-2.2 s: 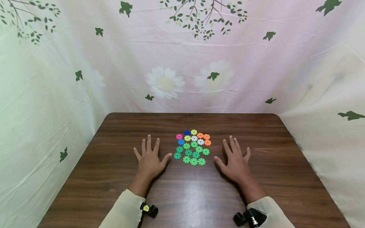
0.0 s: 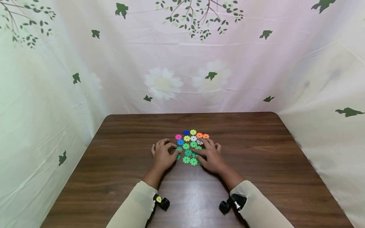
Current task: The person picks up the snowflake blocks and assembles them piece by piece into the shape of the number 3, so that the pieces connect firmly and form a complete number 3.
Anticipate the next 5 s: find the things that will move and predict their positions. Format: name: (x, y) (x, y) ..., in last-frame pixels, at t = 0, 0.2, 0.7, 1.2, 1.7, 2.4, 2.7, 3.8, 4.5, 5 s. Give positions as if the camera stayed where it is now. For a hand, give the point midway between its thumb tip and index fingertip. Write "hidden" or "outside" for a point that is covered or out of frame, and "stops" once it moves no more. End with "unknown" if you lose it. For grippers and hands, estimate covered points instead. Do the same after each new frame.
dark green snowflake block: (179, 149) (178, 149) (178, 150) (178, 149) (178, 148) (181, 147) (184, 149) (187, 151) (187, 151) (185, 148)
dark green snowflake block: (194, 155) (194, 155) (196, 154) (196, 153) (197, 151) (197, 148) (195, 149) (193, 152) (192, 153) (190, 148)
left hand: (180, 150) (180, 151) (178, 151) (179, 150) (178, 149) (180, 148) (184, 150) (187, 153) (188, 152) (185, 149)

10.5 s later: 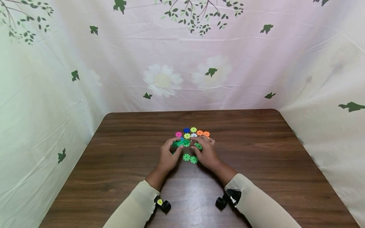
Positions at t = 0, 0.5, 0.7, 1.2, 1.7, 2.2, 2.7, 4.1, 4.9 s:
dark green snowflake block: (180, 144) (176, 141) (175, 141) (174, 140) (170, 141) (169, 142) (172, 142) (178, 145) (177, 145)
dark green snowflake block: (186, 142) (181, 138) (180, 138) (178, 138) (174, 136) (173, 136) (177, 138) (183, 142) (185, 144)
dark green snowflake block: (178, 155) (178, 155) (178, 155) (178, 155) (178, 155) (180, 150) (186, 144) (190, 141) (190, 142)
left hand: (185, 142) (180, 140) (179, 140) (178, 137) (176, 137) (175, 137) (179, 139) (185, 143) (186, 145)
right hand: (192, 145) (181, 151) (179, 153) (177, 155) (181, 156) (181, 150) (187, 143) (192, 141) (190, 143)

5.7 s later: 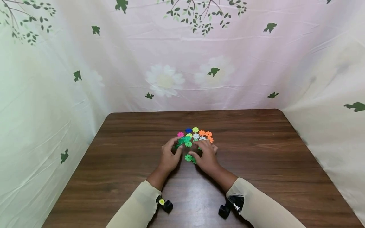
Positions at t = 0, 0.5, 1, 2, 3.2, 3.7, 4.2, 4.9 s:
dark green snowflake block: (181, 142) (181, 142) (179, 142) (179, 145) (181, 148) stops
dark green snowflake block: (186, 139) (187, 140) (185, 140) (184, 142) (186, 147) stops
light green snowflake block: (188, 158) (188, 158) (189, 156) (190, 145) stops
left hand: (184, 142) (183, 143) (183, 143) (187, 143) (190, 147) stops
right hand: (193, 149) (190, 157) (190, 159) (195, 149) stops

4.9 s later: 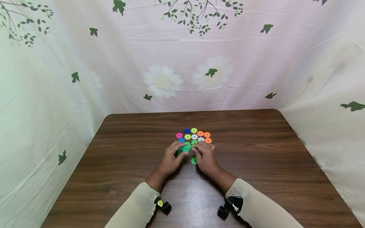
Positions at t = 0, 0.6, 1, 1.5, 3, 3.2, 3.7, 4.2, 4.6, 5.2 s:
dark green snowflake block: (186, 149) (182, 145) (179, 144) (177, 144) (179, 147) (180, 146) (182, 147) (185, 148) (186, 150) (183, 148)
light green snowflake block: (190, 147) (187, 144) (183, 141) (182, 140) (184, 143) (185, 144) (187, 145) stops
light green snowflake block: (194, 161) (194, 161) (194, 162) (195, 159) (196, 149) (196, 148) (197, 147) (197, 147) (197, 147) (194, 145)
left hand: (190, 149) (186, 145) (184, 142) (183, 141) (186, 143) (187, 144) (189, 146) stops
right hand: (193, 150) (194, 151) (195, 156) (195, 161) (196, 150) (197, 149) (198, 147) stops

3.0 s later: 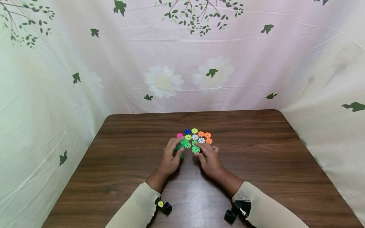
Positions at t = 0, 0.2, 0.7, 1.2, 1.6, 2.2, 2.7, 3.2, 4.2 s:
dark green snowflake block: (179, 147) (181, 146) (183, 148) (185, 149) (186, 150) (184, 148) hidden hidden hidden
light green snowflake block: (184, 143) (186, 144) (188, 145) (190, 147) (191, 147) (189, 146) (181, 142) (179, 141) (176, 144)
light green snowflake block: (196, 149) (197, 148) (198, 147) (198, 147) (197, 148) (195, 145) (186, 140) (184, 138) (181, 141)
left hand: (187, 144) (187, 144) (189, 146) (191, 149) (192, 150) (190, 148) (184, 144) (181, 143) (184, 141)
right hand: (197, 150) (198, 150) (198, 147) (198, 148) (198, 149) (200, 147) (204, 148) (206, 150) (209, 152)

